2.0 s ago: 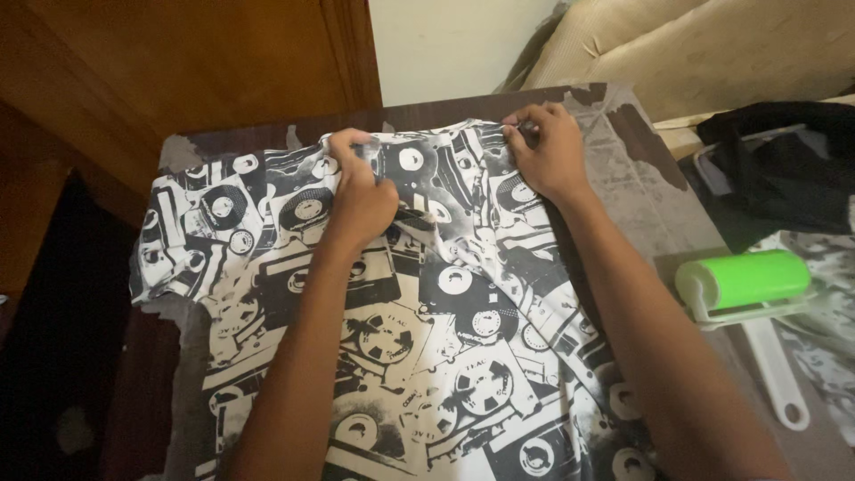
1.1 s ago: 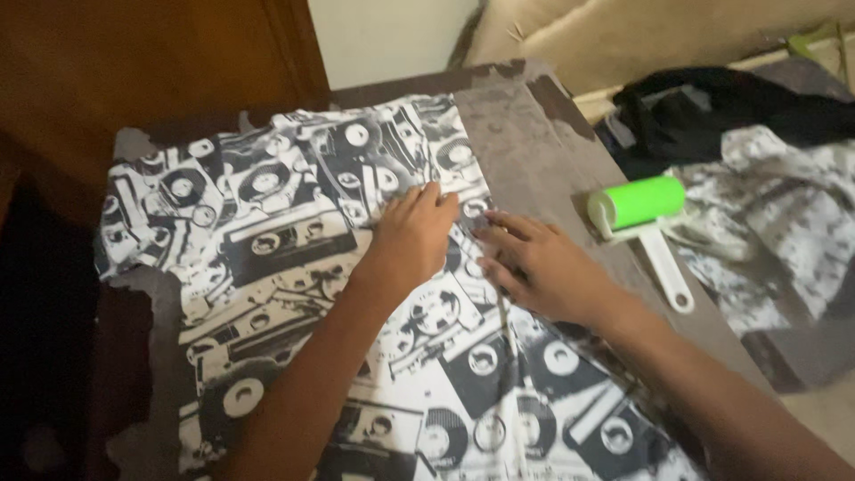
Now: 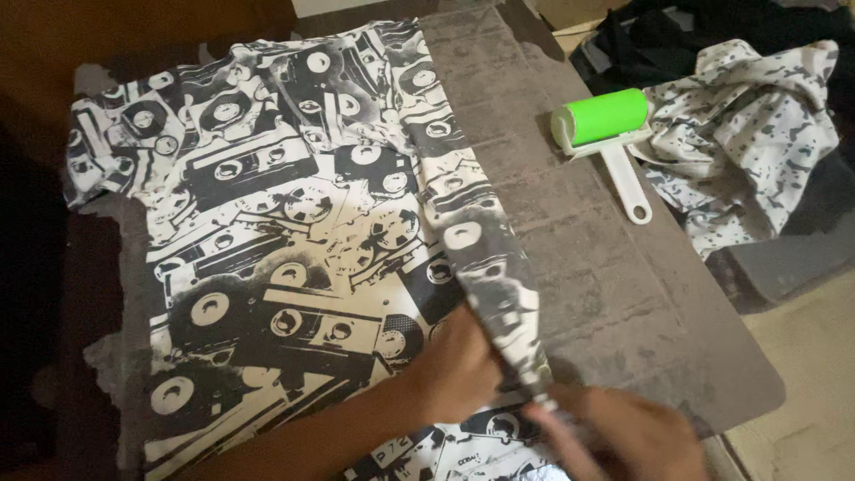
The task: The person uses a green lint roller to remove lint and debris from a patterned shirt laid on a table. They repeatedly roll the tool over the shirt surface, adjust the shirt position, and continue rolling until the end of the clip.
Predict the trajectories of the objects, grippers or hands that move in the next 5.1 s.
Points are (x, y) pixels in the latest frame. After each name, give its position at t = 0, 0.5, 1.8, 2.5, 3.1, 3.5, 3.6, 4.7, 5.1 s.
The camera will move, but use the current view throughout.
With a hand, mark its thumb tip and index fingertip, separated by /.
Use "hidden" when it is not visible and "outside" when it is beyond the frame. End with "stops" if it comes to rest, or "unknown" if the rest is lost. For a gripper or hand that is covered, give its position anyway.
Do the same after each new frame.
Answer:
left hand: (505, 340)/(523, 332) (446, 291)/(449, 261) (369, 173)/(358, 138) (309, 116)/(314, 125) (277, 66)/(268, 68) (266, 48)/(259, 50) (272, 44)/(264, 45) (453, 419)/(472, 366) (546, 447)/(549, 351)
right hand: (535, 417)/(543, 387) (510, 470)/(487, 440) (454, 137)/(461, 114) (449, 124)/(456, 108) (420, 31)/(424, 21) (421, 16)/(424, 16) (421, 24)/(426, 15) (574, 224)/(568, 204) (608, 175)/(635, 134)

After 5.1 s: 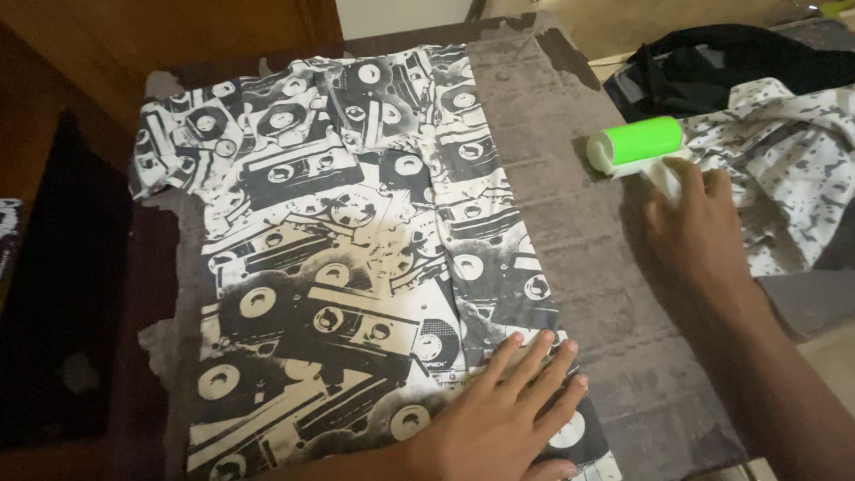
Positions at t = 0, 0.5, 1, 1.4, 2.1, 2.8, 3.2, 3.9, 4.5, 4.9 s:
green lint roller with white handle: (641, 159) (597, 244) (629, 303) (617, 335) (563, 466) (588, 464) (537, 323) (510, 254) (485, 231) (473, 218)
left hand: (575, 474)/(578, 376) (556, 479)/(563, 392) (565, 394)/(576, 359) (594, 417)/(606, 383) (460, 349)/(462, 324) (489, 412)/(482, 387) (473, 356)/(463, 318) (480, 376)/(450, 310) (469, 374)/(453, 315) (450, 340)/(447, 308)
right hand: (640, 204)/(668, 166) (648, 308)/(638, 261) (690, 377)/(699, 338) (708, 470)/(697, 413) outside outside (576, 399)/(564, 347) (551, 303)/(518, 268) (533, 247)/(498, 236) (541, 241)/(486, 223)

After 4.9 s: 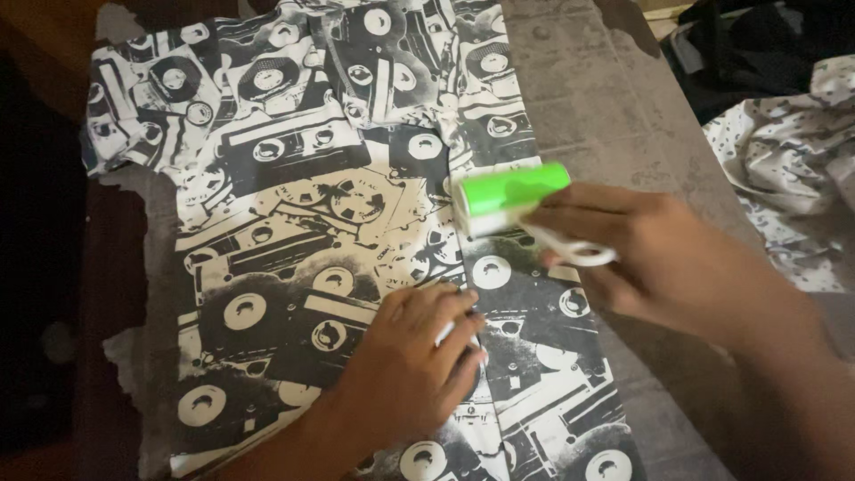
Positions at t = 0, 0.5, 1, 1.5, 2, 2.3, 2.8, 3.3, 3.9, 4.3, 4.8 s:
green lint roller with white handle: (517, 208) (491, 126) (488, 99) (488, 84) (487, 93) (471, 6) (480, 20) outside (474, 20) (484, 61) (476, 28)
left hand: (483, 358)/(481, 319) (422, 121)/(440, 95) (425, 118)/(427, 103) (417, 117)/(426, 117) (409, 78)/(408, 42) (422, 79)/(397, 27) (423, 84)/(391, 24) (415, 74)/(390, 27) (403, 64)/(388, 22) (397, 64)/(377, 22) (391, 71)/(363, 21)
right hand: (604, 249)/(536, 219) (544, 152)/(506, 128) (554, 110)/(508, 93) (547, 95)/(508, 84) (539, 74)/(508, 70) (512, 33)/(478, 7) (524, 32)/(499, 17) (506, 24)/(482, 2) (480, 46)/(501, 21) (507, 56)/(508, 50) (498, 41)/(499, 30)

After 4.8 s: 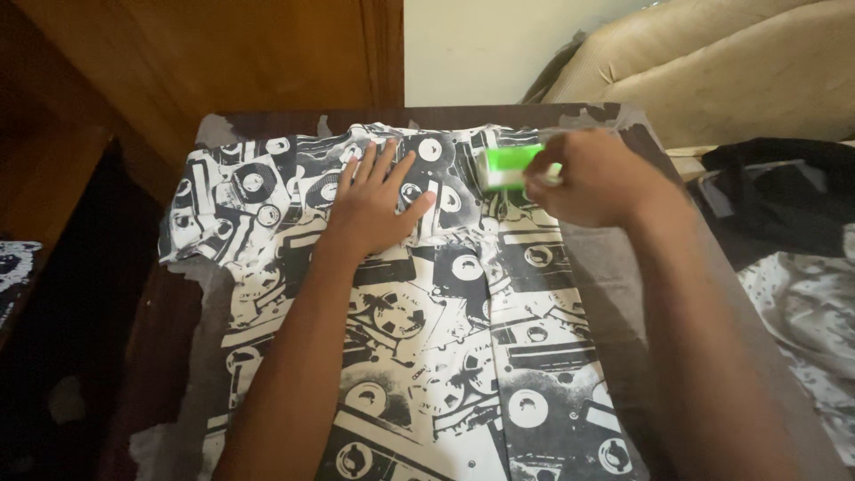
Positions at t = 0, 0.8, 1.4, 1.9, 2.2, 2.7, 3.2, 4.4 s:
green lint roller with white handle: (513, 171) (456, 176) (455, 148) (468, 215) (445, 143) (442, 225) (413, 203) (406, 152)
left hand: (431, 196)/(410, 151) (402, 181)/(390, 147) (398, 183)/(390, 152) (396, 184)/(388, 153) (388, 179)/(384, 151) (378, 178)/(370, 148) (356, 187)/(355, 147) (359, 186)/(352, 150)
right hand: (533, 185)/(533, 173) (474, 195)/(472, 178) (458, 187)/(470, 163) (493, 211)/(498, 202) (456, 163)/(458, 164) (465, 208)/(465, 197) (443, 209)/(446, 201) (421, 177)/(423, 173)

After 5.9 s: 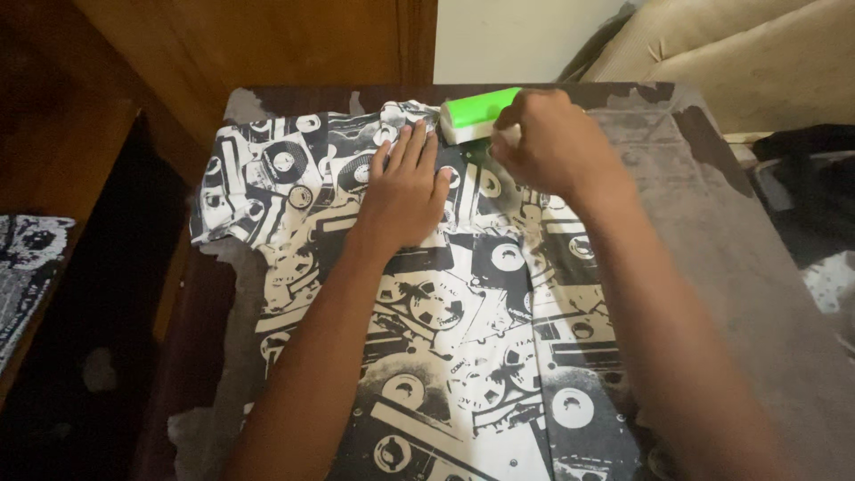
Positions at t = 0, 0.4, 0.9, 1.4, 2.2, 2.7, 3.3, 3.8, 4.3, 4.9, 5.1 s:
green lint roller with white handle: (481, 120) (512, 195) (495, 164) (488, 120) (510, 168) (567, 162) (577, 189) (579, 202) (566, 144) (567, 144) (580, 201)
left hand: (444, 171)/(430, 134) (444, 172)/(430, 133) (446, 172)/(432, 133) (445, 172)/(432, 132) (449, 169)/(435, 130) (531, 222)/(511, 168) (518, 230)/(509, 177) (519, 228)/(508, 175) (518, 229)/(509, 177) (519, 226)/(509, 178) (515, 221)/(508, 176)
right hand: (497, 141)/(498, 127) (552, 187)/(541, 174) (542, 158)/(533, 154) (505, 139)/(507, 129) (555, 155)/(546, 153) (603, 161)/(600, 153) (618, 183)/(621, 186) (616, 193)/(622, 194) (590, 166)/(582, 146) (587, 161)/(578, 149) (622, 200)/(615, 191)

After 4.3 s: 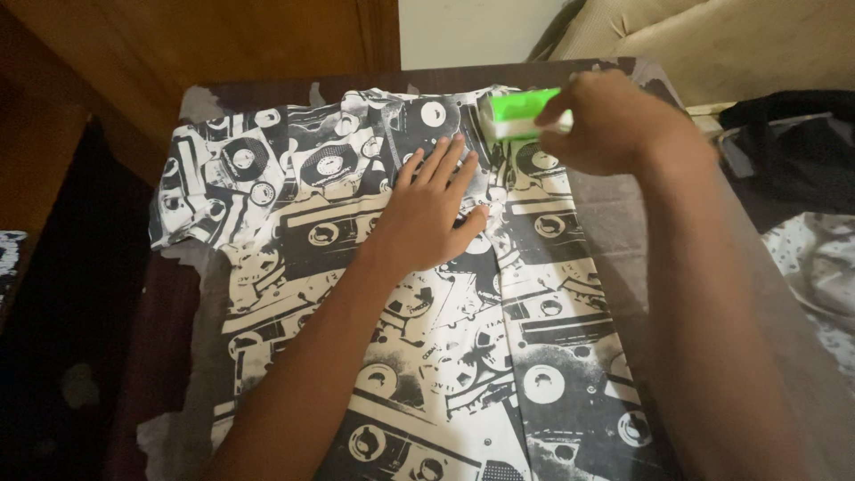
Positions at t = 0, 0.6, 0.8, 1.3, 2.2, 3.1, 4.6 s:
green lint roller with white handle: (522, 119) (522, 119) (539, 175) (521, 142) (555, 304) (557, 247) (585, 401)
left hand: (482, 209)/(470, 157) (483, 206)/(470, 158) (478, 201)/(468, 156) (470, 194)/(470, 153) (468, 213)/(475, 186) (451, 243)/(489, 208) (501, 278)/(495, 223)
right hand: (547, 139)/(539, 121) (543, 134)/(534, 123) (578, 170)/(573, 163) (558, 152)/(563, 158) (611, 323)/(614, 321) (575, 287)/(578, 278) (612, 446)/(609, 419)

